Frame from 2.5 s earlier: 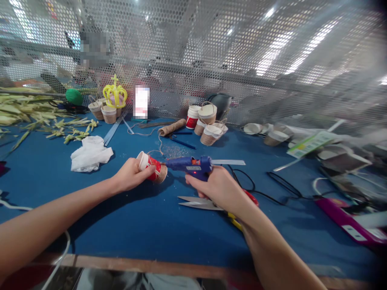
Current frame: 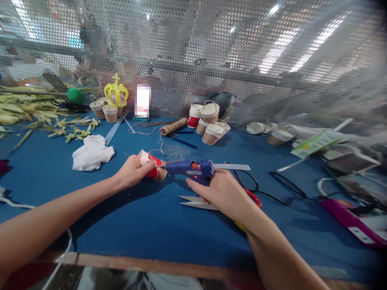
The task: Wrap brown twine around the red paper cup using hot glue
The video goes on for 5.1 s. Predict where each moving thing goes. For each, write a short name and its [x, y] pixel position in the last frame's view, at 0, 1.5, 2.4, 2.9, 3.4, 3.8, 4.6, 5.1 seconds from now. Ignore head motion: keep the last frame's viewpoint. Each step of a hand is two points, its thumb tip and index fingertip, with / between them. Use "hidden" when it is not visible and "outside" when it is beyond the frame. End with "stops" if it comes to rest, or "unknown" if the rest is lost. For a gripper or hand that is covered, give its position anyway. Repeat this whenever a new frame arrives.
red paper cup partly wrapped in twine: [153, 166] [155, 167] [162, 180] [164, 183] stops
blue hot glue gun: [194, 168] [200, 152] [202, 160] stops
brown twine strand: [159, 151] [159, 151] [159, 151] [174, 171] [182, 172] [180, 172] [177, 174] [176, 174]
left hand: [156, 163]/[156, 171] [156, 167]/[144, 176] [162, 190]/[157, 196] [167, 184]/[156, 195] [167, 179]/[162, 190] [168, 184]/[161, 194] [166, 188]/[149, 199] [165, 190]/[146, 201]
right hand: [189, 179]/[204, 196] [192, 161]/[197, 163] [173, 157]/[162, 170] [177, 159]/[178, 161] [187, 153]/[187, 157] [182, 155]/[183, 162] [175, 162]/[177, 169] [172, 165]/[174, 172]

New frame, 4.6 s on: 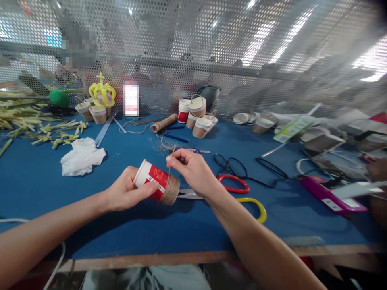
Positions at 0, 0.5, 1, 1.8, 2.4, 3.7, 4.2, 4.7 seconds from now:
red paper cup partly wrapped in twine: [157, 182] [157, 182] [157, 183] [146, 165] [146, 165] [145, 164] [152, 174] [149, 172]
brown twine strand: [169, 169] [168, 169] [167, 171] [146, 146] stops
left hand: [159, 183]/[143, 196] [158, 185]/[140, 199] [157, 186]/[140, 199] [150, 154]/[154, 159] [150, 154]/[154, 159] [149, 152]/[153, 158] [157, 165]/[154, 174] [155, 166]/[149, 175]
right hand: [166, 157]/[169, 164] [164, 161]/[167, 168] [161, 163]/[164, 169] [154, 168]/[162, 167] [157, 169]/[163, 168] [161, 167]/[166, 171] [163, 163]/[149, 163] [180, 146]/[175, 147]

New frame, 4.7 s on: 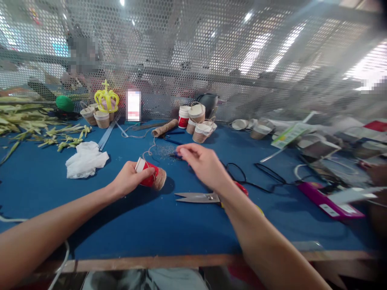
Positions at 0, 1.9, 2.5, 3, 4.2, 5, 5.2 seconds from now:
blue hot glue gun: [180, 154] [183, 175] [185, 172] [187, 172] [187, 167] [185, 174] [184, 175]
right hand: [181, 150]/[176, 151] [180, 181]/[183, 188] [182, 181]/[187, 189] [182, 181]/[193, 191] [182, 176]/[196, 186] [181, 182]/[184, 188] [181, 183]/[183, 188]

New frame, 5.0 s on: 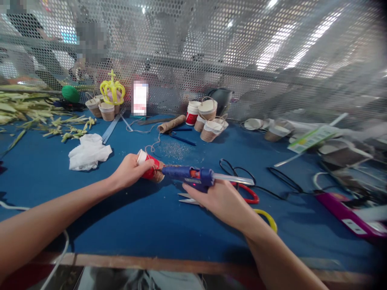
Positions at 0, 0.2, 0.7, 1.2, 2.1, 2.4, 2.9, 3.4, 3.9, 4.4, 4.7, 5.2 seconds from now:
red paper cup partly wrapped in twine: [151, 166] [151, 166] [151, 168] [152, 168] [153, 169] [153, 169] [152, 167] [152, 165] [154, 167] [159, 178] [160, 177] [161, 180]
blue hot glue gun: [190, 175] [189, 176] [195, 172] [195, 166] [196, 165] [197, 166] [195, 173] [207, 152] [194, 151] [200, 155] stops
brown twine strand: [152, 146] [152, 146] [152, 146] [152, 146] [152, 146] [152, 146] [152, 146] [152, 146] [152, 146] [158, 150] [174, 168] [176, 169]
left hand: [155, 162]/[157, 169] [155, 163]/[158, 170] [154, 166]/[153, 175] [154, 169]/[139, 176] [155, 171]/[140, 178] [155, 171]/[140, 178] [156, 166]/[158, 172] [153, 164]/[142, 175] [154, 168]/[139, 178] [160, 184]/[149, 193] [162, 172]/[159, 182] [164, 177]/[160, 184]
right hand: [186, 183]/[189, 189] [186, 184]/[188, 190] [189, 182]/[199, 194] [188, 176]/[204, 190] [188, 176]/[206, 195] [188, 177]/[203, 194] [187, 184]/[203, 198] [198, 163]/[200, 170] [194, 154]/[202, 163] [154, 160]/[147, 160] [176, 151]/[175, 155] [177, 152]/[178, 158]

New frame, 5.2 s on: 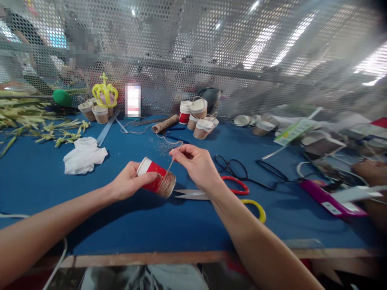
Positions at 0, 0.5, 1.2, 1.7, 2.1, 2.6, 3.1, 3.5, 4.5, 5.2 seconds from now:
red paper cup partly wrapped in twine: [157, 178] [156, 178] [156, 178] [150, 163] [151, 162] [151, 163] [151, 162] [150, 162] [149, 165] [154, 178]
brown twine strand: [170, 166] [169, 168] [167, 169] [149, 144] stops
left hand: [159, 174]/[156, 181] [159, 178]/[152, 187] [156, 180]/[143, 191] [152, 161]/[155, 166] [153, 161]/[156, 159] [155, 162]/[159, 158] [155, 161]/[161, 158] [155, 162]/[159, 159] [153, 156]/[155, 160] [157, 166]/[149, 178]
right hand: [171, 151]/[172, 156] [166, 155]/[169, 162] [162, 160]/[165, 168] [169, 151]/[164, 158] [164, 157]/[165, 153] [161, 164]/[163, 159] [163, 165]/[164, 159] [162, 165]/[164, 159] [166, 159]/[163, 154] [159, 155]/[144, 164]

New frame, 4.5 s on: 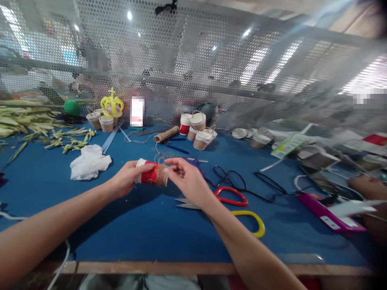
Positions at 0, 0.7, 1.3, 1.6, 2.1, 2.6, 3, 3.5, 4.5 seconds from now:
red paper cup partly wrapped in twine: [152, 173] [156, 185] [155, 182] [154, 174] [151, 172] stops
blue hot glue gun: [192, 162] [192, 162] [189, 162] [191, 153] [191, 168] [189, 172] [190, 174] stops
left hand: [156, 164]/[157, 168] [159, 174]/[151, 186] [159, 176]/[146, 188] [157, 173]/[144, 184] [153, 169]/[143, 182] [153, 171]/[151, 179] [154, 170]/[154, 179] stops
right hand: [168, 168]/[165, 163] [162, 164]/[148, 171] [194, 171]/[196, 172] [191, 163]/[192, 162] [183, 180]/[189, 190] [183, 183]/[196, 195] [185, 184]/[195, 193] [186, 185]/[193, 193] [188, 189]/[185, 192]

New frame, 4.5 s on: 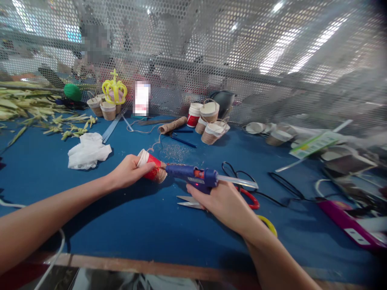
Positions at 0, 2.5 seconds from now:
left hand: [155, 164]/[158, 172] [154, 167]/[151, 177]
right hand: [193, 187]/[189, 190] [190, 181]/[200, 192]

